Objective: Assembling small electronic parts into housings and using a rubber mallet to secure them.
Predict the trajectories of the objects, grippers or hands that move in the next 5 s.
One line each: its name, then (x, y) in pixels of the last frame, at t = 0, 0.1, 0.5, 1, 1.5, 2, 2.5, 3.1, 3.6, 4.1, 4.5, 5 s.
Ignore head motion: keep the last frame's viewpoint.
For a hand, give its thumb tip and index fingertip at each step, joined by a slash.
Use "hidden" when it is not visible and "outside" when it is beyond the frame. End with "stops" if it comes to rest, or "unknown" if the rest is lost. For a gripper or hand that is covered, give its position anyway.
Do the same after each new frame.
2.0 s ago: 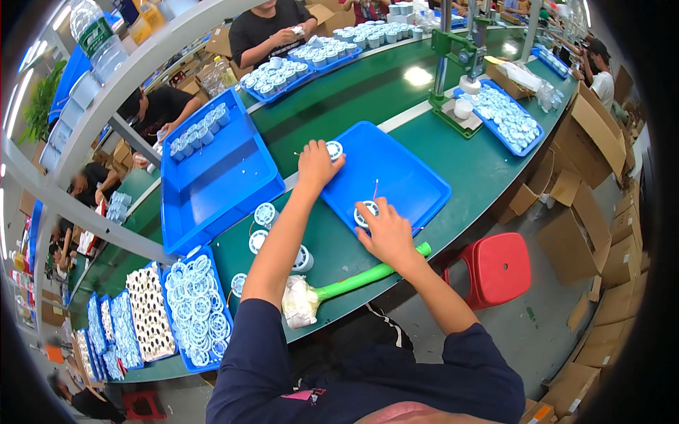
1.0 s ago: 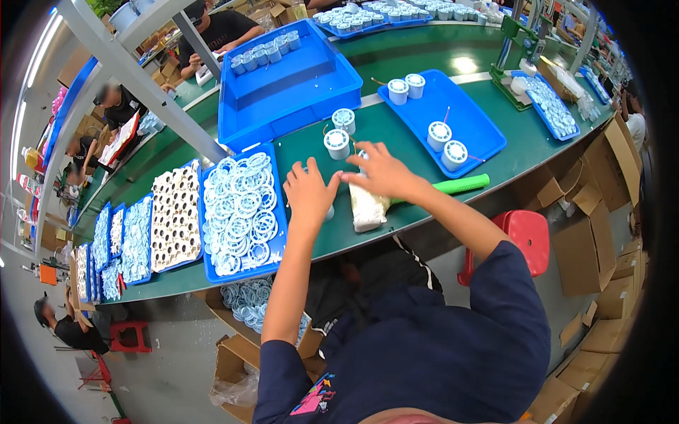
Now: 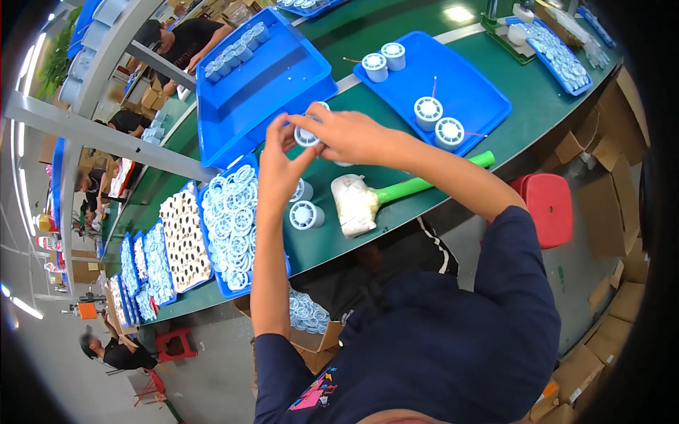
mallet with green handle and white wrapped head: (384, 195) (384, 195) (384, 195) (384, 195) (384, 195) (384, 195) (384, 195) (407, 167) (387, 172) stops
pair of light blue cylindrical housings: (321, 141) (345, 120) (444, 73) (447, 49) (441, 56) stops
light blue cylindrical housing with wire: (319, 109) (319, 109) (319, 109) (319, 109) (319, 132) (325, 158) stops
light blue cylindrical housing with wire: (299, 191) (299, 191) (299, 191) (299, 191) (299, 191) (299, 191) (299, 191) (302, 208) (318, 216) (323, 208) (317, 214) (308, 218)
light blue cylindrical housing with wire: (306, 215) (306, 215) (306, 215) (306, 215) (313, 214) (302, 212) (487, 96) (460, 109) stops
left hand: (320, 144)/(290, 115) (318, 133)/(290, 104) (303, 198)/(277, 182) (337, 205)/(289, 189) (317, 184)/(283, 179) (332, 213)/(299, 201) (334, 177)/(293, 166) (338, 207)/(308, 190) (347, 216)/(314, 196) (358, 207)/(330, 191) (349, 216)/(315, 200) (339, 217)/(306, 205)
right hand: (323, 153)/(298, 121) (347, 128)/(331, 96) (436, 66)/(430, 46) (439, 47)/(438, 23) (321, 139)/(314, 117) (317, 213)/(305, 191) (486, 99)/(492, 75) (423, 175)/(414, 151) (350, 214)/(332, 194) (237, 264)/(221, 264) (224, 269)/(220, 267) (362, 216)/(353, 206)

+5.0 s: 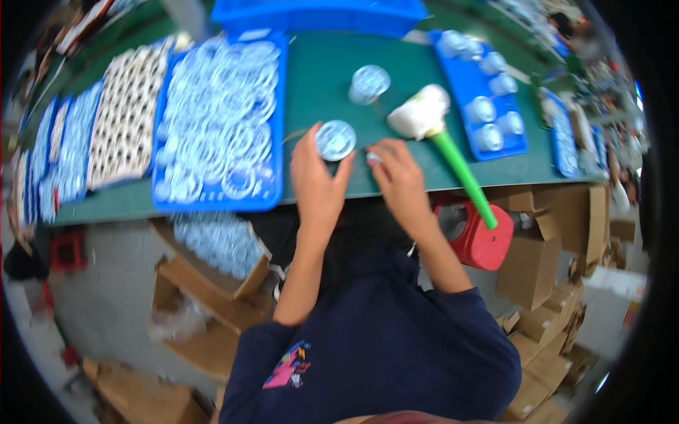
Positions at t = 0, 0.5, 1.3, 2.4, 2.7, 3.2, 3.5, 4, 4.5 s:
mallet with green handle and white wrapped head: (439, 136) (439, 136) (439, 136) (439, 136) (439, 136) (439, 136) (439, 136) (434, 137) (398, 115)
pale blue slotted plastic ring: hidden hidden (285, 100) (327, 144) (325, 144) (328, 146) (329, 146) (335, 146) (333, 149)
small white round cap: (373, 157) (333, 139) hidden (330, 146) (328, 146) (330, 147) (331, 145) (340, 146) (341, 147)
left hand: (350, 155)/(317, 126) (343, 164)/(316, 133) (346, 162)/(315, 133) (335, 169)/(310, 132) (338, 164)/(304, 130) (348, 161)/(311, 130) (346, 162)/(311, 128) (356, 162)/(326, 129) (356, 162)/(318, 126)
right hand: (373, 165)/(371, 150) (334, 154)/(337, 142) (312, 118)/(320, 101) (336, 168)/(333, 133) (336, 166)/(331, 131) (335, 168)/(333, 133) (334, 166)/(334, 132) (431, 148)/(442, 127) (406, 126)/(403, 119)

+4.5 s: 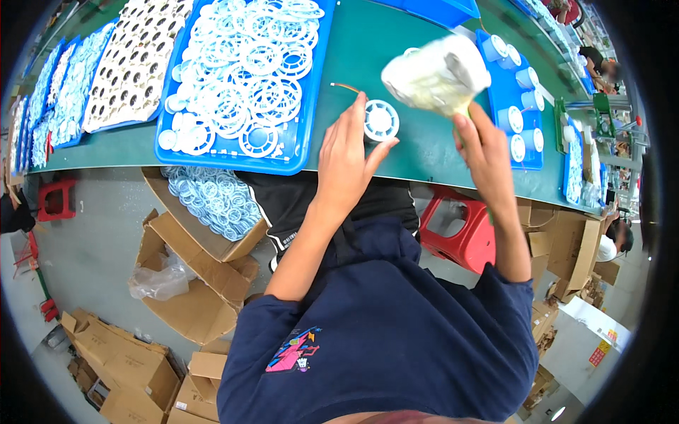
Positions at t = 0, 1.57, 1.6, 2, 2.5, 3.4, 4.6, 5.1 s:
mallet with green handle and white wrapped head: (456, 104) (493, 136) stops
light blue cylindrical housing with wire: (420, 65) (420, 65) (420, 65) (428, 67) (391, 100) (386, 111) (380, 111) (381, 115)
light blue cylindrical housing with wire: (379, 122) (408, 124) (413, 124) (517, 83) (509, 85) stops
pale blue slotted plastic ring: (380, 120) (411, 122) (417, 123) (523, 83) (513, 85) stops
pale blue slotted plastic ring: hidden hidden hidden hidden hidden hidden (411, 80) (422, 115)
small white round cap: (380, 120) (412, 122) (417, 123) hidden hidden hidden hidden hidden
small white round cap: hidden hidden hidden hidden hidden (382, 83) (386, 106) (385, 111)
left hand: (391, 139)/(361, 92) (415, 147)/(400, 105) (418, 148)/(404, 105) (434, 80)/(431, 25) (403, 117)/(390, 74) (394, 130)/(378, 88) (392, 128)/(373, 85) (385, 137)/(366, 91)
right hand: (453, 117)/(450, 108) (466, 147)/(492, 123) (459, 147)/(492, 119) (515, 79)/(530, 71) (358, 67)/(338, 46) (394, 102)/(387, 83) (425, 79)/(423, 72) (411, 124)/(430, 101)

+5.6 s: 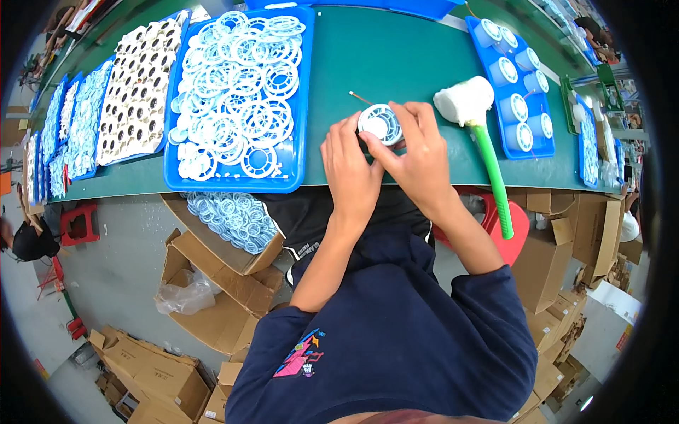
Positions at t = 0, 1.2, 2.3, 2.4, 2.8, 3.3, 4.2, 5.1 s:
mallet with green handle and white wrapped head: (480, 130) (477, 124) (478, 128) (476, 129) (456, 103) (428, 186) (465, 122) (463, 119)
light blue cylindrical housing with wire: (379, 127) (379, 128) (375, 130) (377, 132) (379, 129) (380, 126) (373, 124) (523, 98)
pale blue slotted plastic ring: (381, 124) (380, 125) (376, 128) (379, 130) (381, 127) (382, 123) (375, 123) (525, 97)
left hand: (380, 145)/(361, 115) (394, 145)/(364, 110) (386, 151)/(363, 110) (388, 152)/(366, 111) (392, 153)/(362, 108) (383, 150)/(334, 99) (383, 147)/(358, 111) (357, 2)/(334, 17)
right hand: (366, 137)/(392, 109) (451, 124)/(473, 105) (461, 125)/(482, 107) (467, 138)/(485, 121) (452, 115)/(451, 98) (431, 198)/(430, 149) (459, 127)/(469, 103) (515, 89)/(526, 83)

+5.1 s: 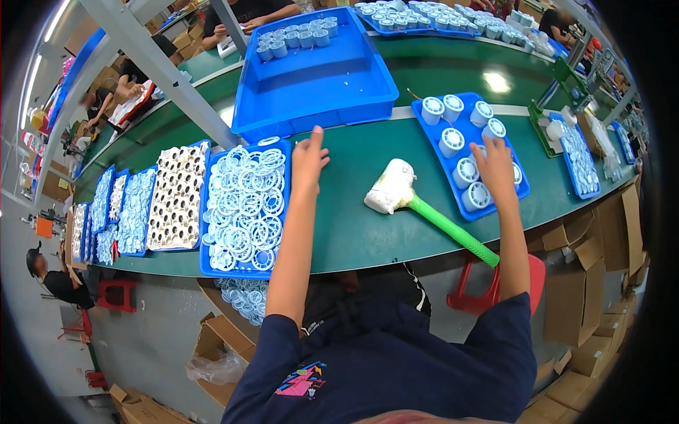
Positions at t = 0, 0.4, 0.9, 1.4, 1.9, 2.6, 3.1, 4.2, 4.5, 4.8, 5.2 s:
large deep blue plastic bin: (313, 74) (305, 71) (308, 68) (306, 60) (306, 58) (309, 67) (313, 82) stops
light blue cylindrical housing with wire: hidden hidden hidden hidden hidden hidden hidden (325, 81) (325, 190) (331, 208) (349, 215)
light blue cylindrical housing with wire: hidden hidden hidden hidden hidden hidden hidden (319, 58) (318, 159) (322, 183) (323, 184)
pair of light blue cylindrical housings: hidden hidden hidden hidden hidden (335, 97) (331, 97) (362, 95) (357, 86) (349, 132) (350, 161)
left hand: (319, 127)/(313, 138) (294, 99)/(286, 112) (301, 108)/(298, 115) (300, 114)/(298, 118) (300, 113)/(296, 120) (299, 117)/(292, 127) (306, 109)/(300, 100) (321, 74)/(316, 63) (316, 181)/(314, 171) (331, 211)/(320, 189) (358, 231)/(335, 200)
right hand: (474, 149)/(485, 137) (370, 86)/(383, 83) (386, 86)/(391, 87) (385, 86)/(394, 88) (383, 84)/(392, 86) (345, 107)/(333, 87) (339, 105)/(332, 92) (367, 105)/(359, 95) (363, 84)/(354, 79) (362, 132)/(349, 125) (237, 206)/(227, 200)

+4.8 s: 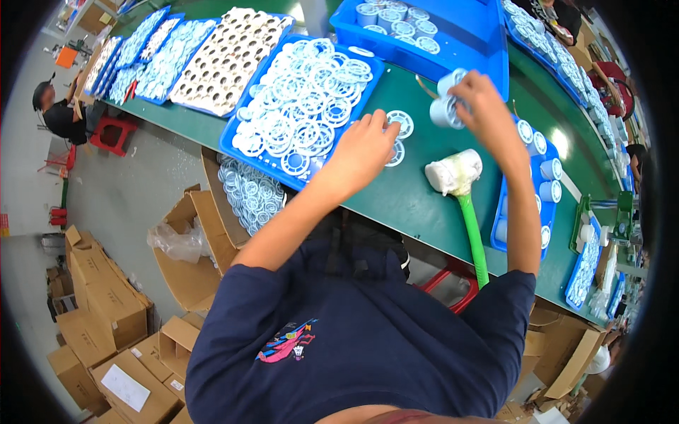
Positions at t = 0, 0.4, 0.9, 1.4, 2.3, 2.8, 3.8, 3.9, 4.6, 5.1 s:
light blue cylindrical housing with wire: (390, 153) (401, 169) (397, 172) (392, 175) (388, 177) (376, 179) stops
pair of light blue cylindrical housings: (451, 99) (438, 124) stops
pale blue slotted plastic ring: hidden hidden hidden hidden (345, 119) (410, 196) (378, 177) stops
small white round cap: hidden hidden hidden (402, 160) (386, 172) (379, 178) stops
left hand: (388, 155)/(391, 128) (398, 187)/(397, 147) (400, 179)/(392, 155) (393, 192)/(386, 154) (387, 195)/(381, 158) (381, 196)/(371, 155) (376, 198)/(364, 152) (376, 199)/(368, 153) (386, 198)/(371, 154) (387, 196)/(377, 158)
right hand: (461, 106)/(454, 92) (299, 96)/(291, 84) (259, 97)/(248, 89) (404, 172)/(406, 160) (357, 126)/(359, 115) (404, 212)/(420, 189) (372, 195)/(383, 165) (375, 196)/(385, 165) (374, 196)/(381, 163) (458, 209)/(475, 192)

